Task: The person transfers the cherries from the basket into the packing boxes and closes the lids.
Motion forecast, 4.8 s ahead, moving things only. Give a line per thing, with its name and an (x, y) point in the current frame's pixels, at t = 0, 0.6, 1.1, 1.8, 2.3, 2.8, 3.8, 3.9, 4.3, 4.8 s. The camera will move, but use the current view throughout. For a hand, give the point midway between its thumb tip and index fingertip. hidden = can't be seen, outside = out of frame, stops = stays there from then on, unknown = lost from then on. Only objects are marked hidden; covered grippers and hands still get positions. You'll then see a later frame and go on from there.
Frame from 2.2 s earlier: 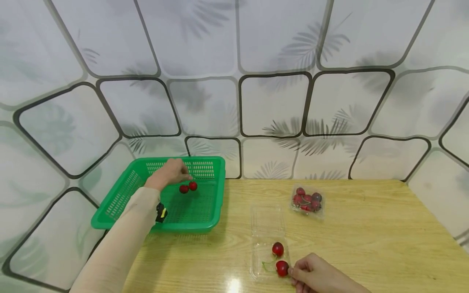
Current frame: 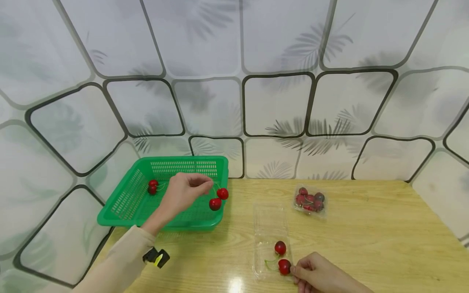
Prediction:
pair of red cherries: (218, 199) (239, 223) (258, 240) (266, 260) stops
left hand: (214, 184) (234, 209) (253, 228) (261, 247) (264, 246) (264, 247) (262, 244) (261, 244) (256, 239) (244, 217)

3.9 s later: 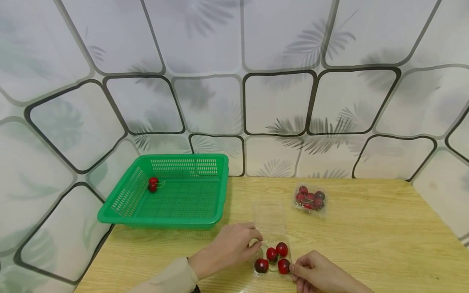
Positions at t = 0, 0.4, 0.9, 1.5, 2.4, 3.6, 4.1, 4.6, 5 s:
pair of red cherries: (153, 185) (153, 185) (153, 185) (153, 185) (153, 185) hidden hidden (168, 183) (167, 187)
left hand: (261, 242) (256, 238) (244, 217) (223, 191) (187, 154) (172, 187) (168, 187) (161, 189) (159, 179)

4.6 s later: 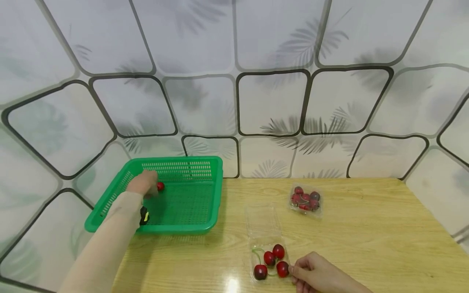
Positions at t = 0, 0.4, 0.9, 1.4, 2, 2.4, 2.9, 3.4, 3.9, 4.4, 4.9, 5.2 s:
pair of red cherries: (160, 186) (160, 191) (152, 195) (154, 196) (167, 193) (176, 199) (188, 198) (205, 205) (228, 220) (244, 233) (256, 250) (257, 251)
left hand: (153, 193) (151, 183) (150, 182) (148, 188) (161, 188) (170, 191) (182, 195) (197, 204) (220, 217) (240, 235) (253, 248) (260, 246)

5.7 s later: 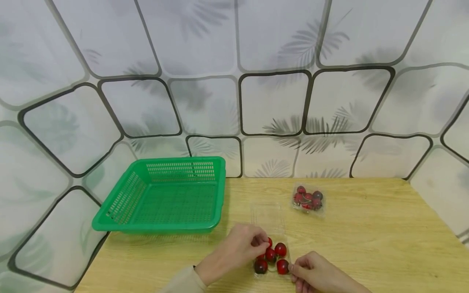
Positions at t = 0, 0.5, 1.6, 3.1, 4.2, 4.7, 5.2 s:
left hand: (268, 244) (273, 258) (256, 275) (252, 275) (253, 273) (252, 271) (252, 268)
right hand: (290, 275) (288, 274) (290, 274) (287, 208) (290, 216) (288, 218) (289, 225)

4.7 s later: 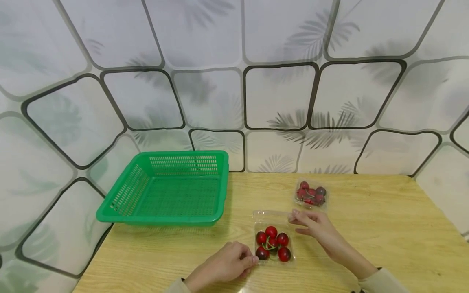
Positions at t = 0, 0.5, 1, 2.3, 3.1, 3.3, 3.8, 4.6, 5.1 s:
right hand: (291, 214) (292, 220) (289, 228) (294, 261) stops

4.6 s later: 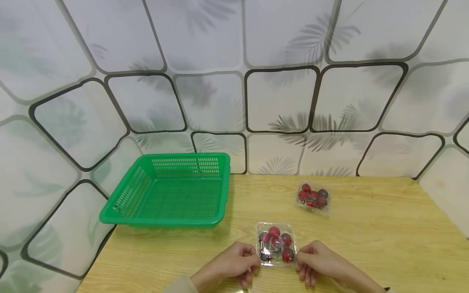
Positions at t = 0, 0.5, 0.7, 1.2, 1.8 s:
clear plastic clamshell box: (276, 245) (276, 245) (276, 245) (276, 244) (274, 227)
left hand: (258, 265) (258, 265) (258, 265) (258, 265) (258, 244)
right hand: (296, 265) (296, 266) (296, 267) (295, 265) (291, 245)

